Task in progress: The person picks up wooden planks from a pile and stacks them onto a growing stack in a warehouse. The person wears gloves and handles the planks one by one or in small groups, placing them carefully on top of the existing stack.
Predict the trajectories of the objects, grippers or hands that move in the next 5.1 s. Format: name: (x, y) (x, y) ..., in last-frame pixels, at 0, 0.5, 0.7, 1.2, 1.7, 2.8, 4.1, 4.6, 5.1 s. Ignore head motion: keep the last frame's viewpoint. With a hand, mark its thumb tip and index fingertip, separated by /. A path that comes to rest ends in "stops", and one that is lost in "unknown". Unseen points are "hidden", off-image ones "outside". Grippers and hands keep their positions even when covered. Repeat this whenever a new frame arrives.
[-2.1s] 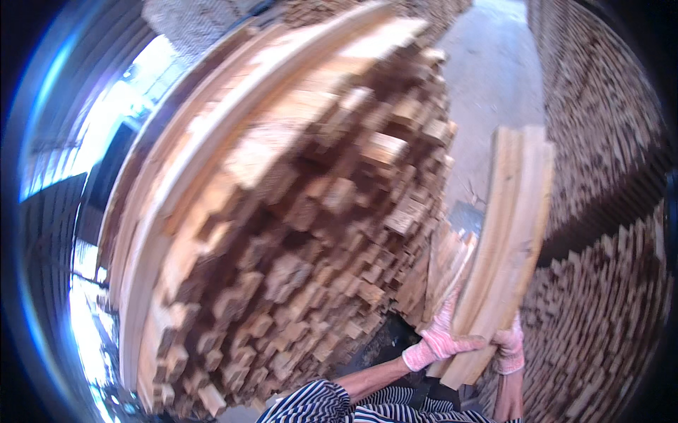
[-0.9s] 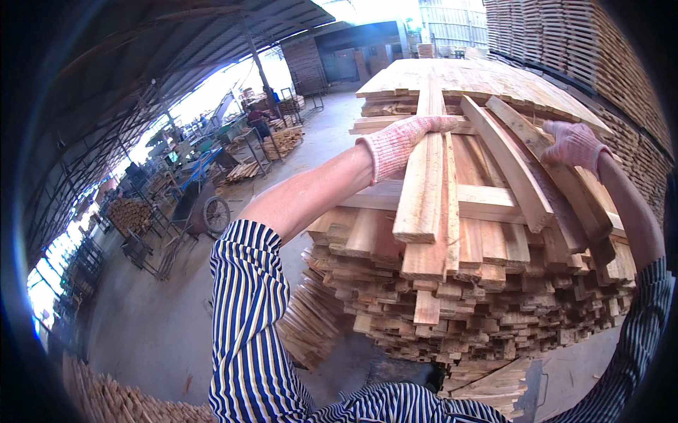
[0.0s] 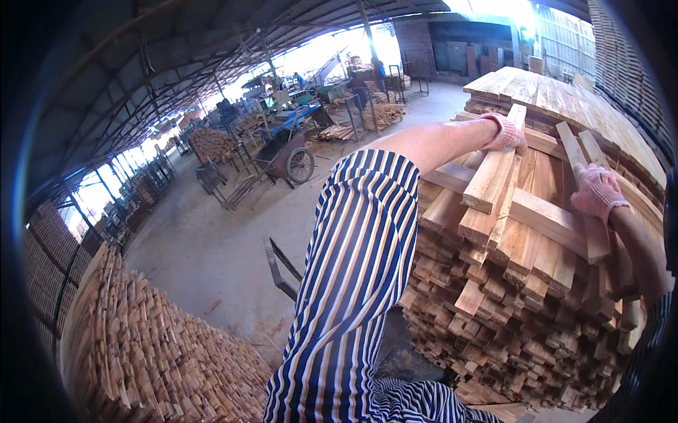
pale wooden plank: (498, 159) (458, 154) (455, 155) (445, 150) (442, 147) (435, 146) stops
pale wooden plank: (502, 190) (456, 146) stops
rough-edged wooden plank: hidden hidden hidden hidden hidden hidden (586, 231) (559, 209) (517, 184)
left hand: (527, 160)/(509, 146) (487, 152)/(473, 147) (485, 158)/(472, 149) (468, 153)/(459, 146) (466, 146)/(457, 144) (452, 145)/(444, 141) (463, 122)/(461, 134) (455, 121)/(453, 134) (454, 125)/(452, 134)
right hand: (582, 194)/(586, 175) (583, 194)/(586, 174) (579, 194)/(582, 172) (581, 196)/(582, 175) (582, 193)/(584, 173) (529, 143)/(539, 122) (588, 185)/(596, 178) (544, 176)/(545, 162) (502, 153)/(512, 155)

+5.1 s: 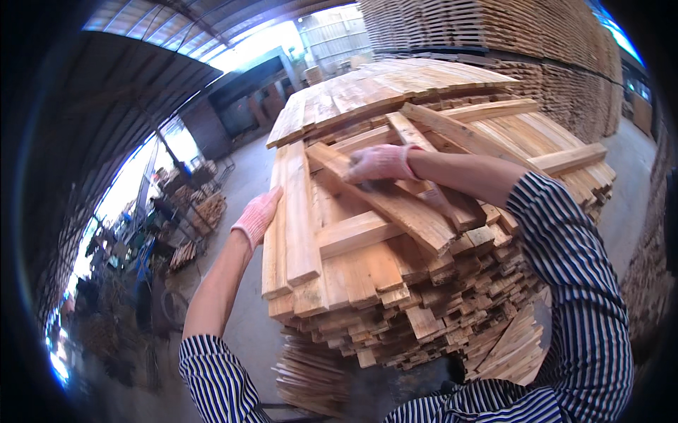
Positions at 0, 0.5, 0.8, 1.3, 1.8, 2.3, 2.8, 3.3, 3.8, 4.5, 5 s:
rough-edged wooden plank: (381, 196) (380, 146) (208, 173) hidden hidden hidden hidden hidden hidden hidden hidden
tan wooden plank: (434, 167) (436, 169) (437, 171) (438, 174) (362, 202) (337, 213) (337, 213) hidden hidden hidden hidden
reddish wooden plank: (466, 140) (466, 140) (466, 140) (466, 140) (466, 140) (488, 148) (358, 194) (334, 200) (330, 204) stops
narrow tan wooden plank: hidden hidden hidden hidden hidden hidden (504, 153) (504, 153) (495, 150) (372, 202) (357, 216)
left hand: (288, 186)/(291, 195) (288, 192)/(280, 192) (290, 193)/(294, 188) (284, 194)/(283, 190) (292, 176)/(297, 188) (289, 180)/(296, 193) (293, 180)/(298, 194) (287, 180)/(291, 191) (281, 182)/(288, 194) (305, 175)/(306, 175) (289, 176)/(300, 191)
right hand: (350, 180)/(358, 174) (352, 118)/(358, 145) (145, 185)/(164, 186) (393, 140)/(402, 114) (334, 180)/(340, 166) (468, 139)/(460, 127) (341, 167)/(346, 167) (329, 181)/(340, 190) (471, 139)/(471, 132) (359, 151)/(358, 153) (363, 157)/(371, 134)

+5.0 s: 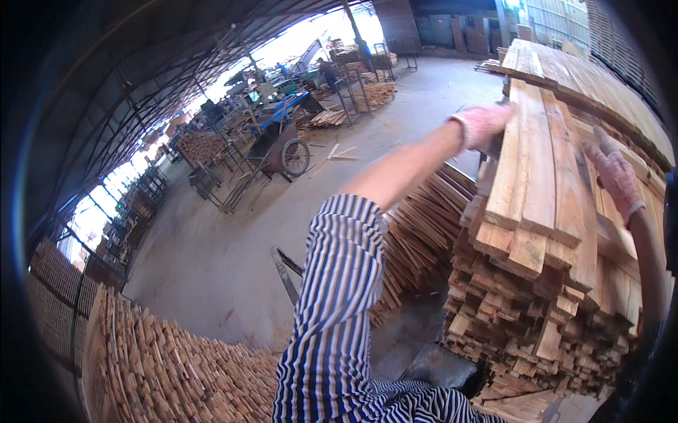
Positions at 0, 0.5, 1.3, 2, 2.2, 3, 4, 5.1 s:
small bunch of wooden planks: hidden hidden (527, 404) (509, 418) outside outside outside hidden
left hand: (516, 107)/(514, 129) (394, 267)/(398, 268) (478, 406)/(477, 395) (471, 416)/(484, 403) (466, 415)/(478, 404) outside/(473, 414) outside unknown

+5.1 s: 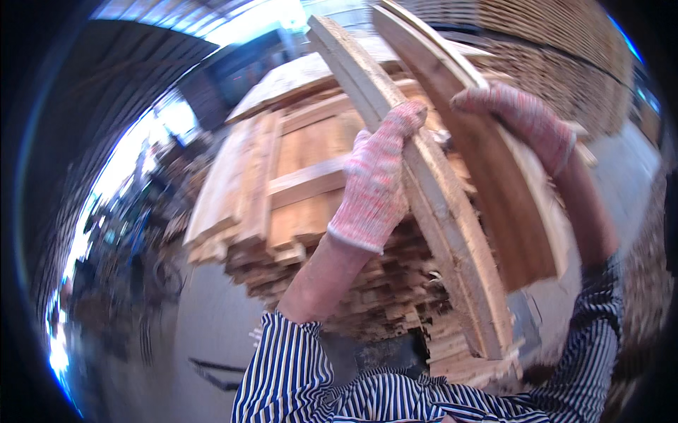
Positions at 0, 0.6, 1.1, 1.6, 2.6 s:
small bunch of wooden planks: (418, 174) (256, 201) (223, 193) (228, 195) (245, 199)
reddish wooden plank: (493, 143) (414, 115) (365, 109) (259, 162) (259, 162)
tan wooden plank: (485, 164) (445, 124) (430, 113) (414, 102) (414, 102)
light brown wooden plank: (506, 143) (462, 118) hidden hidden (436, 113)
left hand: (408, 122)/(417, 111) (224, 120)/(247, 129) (217, 137)/(240, 147) (221, 134)/(248, 148) (228, 132)/(254, 147)
right hand: (467, 104)/(460, 115) (421, 94)/(421, 98) (348, 99)/(353, 94) (323, 113)/(329, 105) (412, 110)/(412, 95)

